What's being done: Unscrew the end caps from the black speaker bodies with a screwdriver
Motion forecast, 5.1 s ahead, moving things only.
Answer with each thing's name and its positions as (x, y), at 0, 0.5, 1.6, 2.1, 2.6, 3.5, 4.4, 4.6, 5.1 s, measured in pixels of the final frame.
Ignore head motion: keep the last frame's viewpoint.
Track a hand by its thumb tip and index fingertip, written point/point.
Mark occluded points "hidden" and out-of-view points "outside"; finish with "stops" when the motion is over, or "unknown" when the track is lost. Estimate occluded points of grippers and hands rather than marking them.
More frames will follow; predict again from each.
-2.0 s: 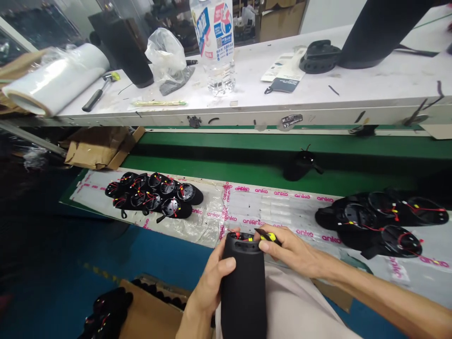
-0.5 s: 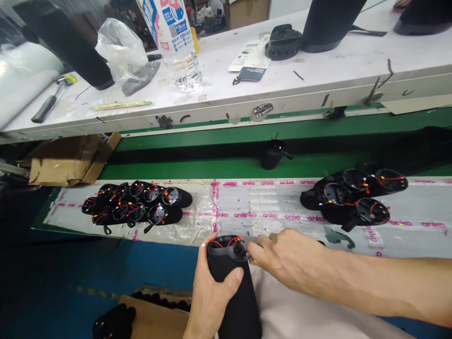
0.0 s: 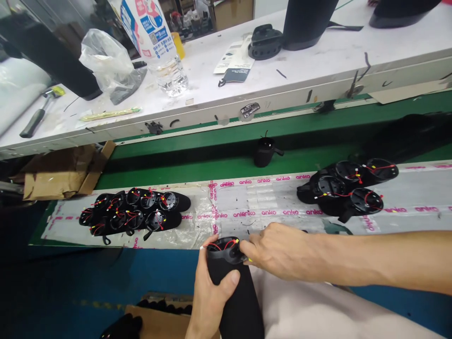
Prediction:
yellow and black utility knife: (249, 260) (252, 252) hidden (238, 262) (250, 276) (246, 253) (254, 248) (253, 247) (256, 245)
black cylindrical speaker body: (235, 289) (233, 286) (224, 279) (224, 280) (221, 273) (232, 280) (238, 276) (239, 279) (239, 275)
left hand: (237, 266)/(218, 237) (229, 260)/(215, 231) (219, 255)/(196, 241) (222, 255)/(195, 244) (209, 251)/(197, 242) (211, 251)/(208, 232) (238, 255)/(217, 227) (241, 255)/(220, 228) (237, 255)/(219, 227)

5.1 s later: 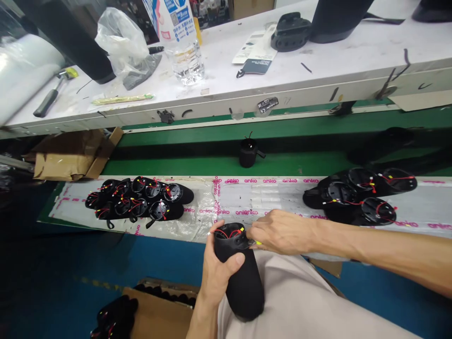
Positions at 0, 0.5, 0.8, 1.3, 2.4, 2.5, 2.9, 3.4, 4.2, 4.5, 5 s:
yellow and black utility knife: (258, 244) (256, 245) (255, 246) (254, 246) (249, 247) (255, 244) (254, 246) (254, 244) (254, 225) (252, 226) (271, 243)
left hand: (239, 253)/(222, 223) (241, 251)/(219, 222) (242, 252)/(219, 224) (242, 251)/(218, 224) (238, 249)/(217, 225) (236, 249)/(217, 224) (238, 249)/(218, 223) (241, 250)/(221, 223) (215, 240)/(220, 221) (228, 246)/(221, 223) (243, 248)/(223, 220)
right hand: (250, 246)/(256, 240) (248, 244)/(257, 243) (251, 242)/(258, 243) (269, 238)/(262, 246) (252, 243)/(255, 245) (249, 241)/(257, 241) (249, 243)/(258, 243) (258, 238)/(260, 243) (247, 230)/(243, 226) (242, 235)/(236, 221) (249, 229)/(252, 235)

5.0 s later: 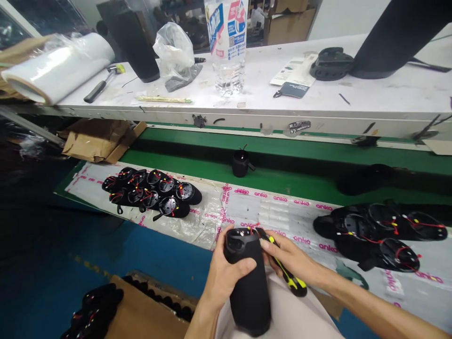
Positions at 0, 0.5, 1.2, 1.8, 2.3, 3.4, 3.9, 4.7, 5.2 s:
yellow and black utility knife: (280, 261) (279, 260) (272, 254) (267, 249) (262, 249) (230, 165) (233, 162) (304, 211) (294, 232)
black cylindrical speaker body: (248, 282) (244, 273) (239, 268) (240, 273) (238, 273) (219, 212) stops
black cylindrical speaker body: (240, 164) (240, 164) (240, 164) (240, 164) (240, 164) (220, 159) (225, 166) (270, 249) (256, 272)
left hand: (253, 260)/(233, 226) (234, 240)/(225, 226) (250, 255)/(234, 222) (251, 255)/(235, 225) (248, 252)/(230, 225) (225, 214)/(209, 203) (227, 232)/(212, 210) (261, 236)/(269, 214) (257, 258)/(243, 222)

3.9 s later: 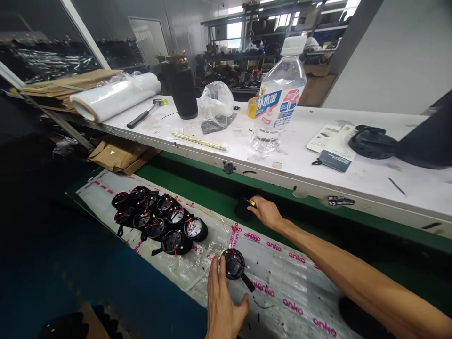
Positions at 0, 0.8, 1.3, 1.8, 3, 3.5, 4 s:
yellow and black utility knife: (252, 203) (363, 329) outside outside (269, 263) (328, 231) (378, 251)
black cylindrical speaker body: (232, 265) (232, 265) (232, 265) (232, 265) (261, 259) stops
black cylindrical speaker body: (244, 209) outside outside outside (236, 264) (231, 257) (239, 267)
black cylindrical speaker body: (374, 247) (374, 247) (374, 247) (374, 247) (374, 247) (374, 247) (346, 251)
left hand: (235, 291)/(223, 257) outside/(307, 308) outside/(266, 301) outside/(271, 311) (241, 278)/(233, 257) (236, 271)/(225, 254) (249, 290)/(244, 269)
right hand: (247, 209)/(249, 204) outside/(328, 326) outside/(308, 323) outside/(296, 331) (262, 268)/(259, 260) (318, 239)/(321, 230) (355, 250)/(361, 251)

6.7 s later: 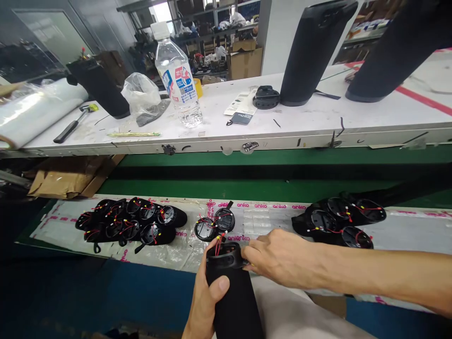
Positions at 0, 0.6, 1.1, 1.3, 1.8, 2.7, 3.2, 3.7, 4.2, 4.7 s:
yellow and black utility knife: (250, 263) (256, 261) (252, 265) (251, 267) (257, 257) (268, 241) (287, 225) (283, 222) (255, 250) (255, 236)
left hand: (227, 275)/(221, 240) (226, 274)/(223, 243) (233, 275)/(220, 244) (234, 276)/(219, 246) (223, 276)/(216, 245) (234, 261)/(221, 235) (241, 263)/(225, 238) (242, 266)/(226, 239) (227, 266)/(212, 239) (220, 273)/(219, 239)
right hand: (248, 269)/(255, 263) (249, 267)/(258, 264) (250, 268)/(258, 265) (251, 268)/(257, 266) (246, 266)/(250, 263) (267, 241)/(265, 248) (269, 242)/(267, 249) (264, 240)/(263, 246) (242, 260)/(235, 247) (246, 244)/(244, 239)

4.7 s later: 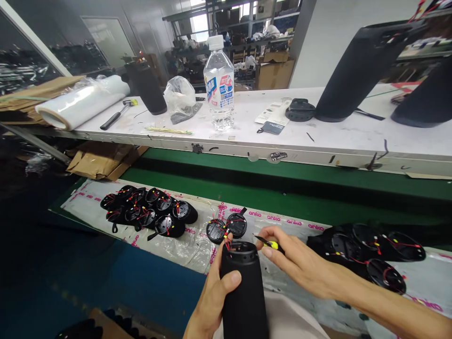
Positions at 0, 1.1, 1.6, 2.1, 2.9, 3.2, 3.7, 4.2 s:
yellow and black utility knife: (273, 245) hidden (262, 278) (261, 275) (266, 276) (259, 278) (260, 280) (267, 278)
black cylindrical speaker body: (244, 290) (241, 294) (244, 296) (246, 295) (245, 297) (244, 298) (242, 300) (246, 298)
left hand: (236, 272)/(234, 241) (249, 272)/(228, 241) (251, 275)/(228, 244) (253, 276)/(230, 243) (245, 275)/(234, 244) (249, 276)/(234, 247) (252, 276)/(231, 251) (248, 275)/(236, 244)

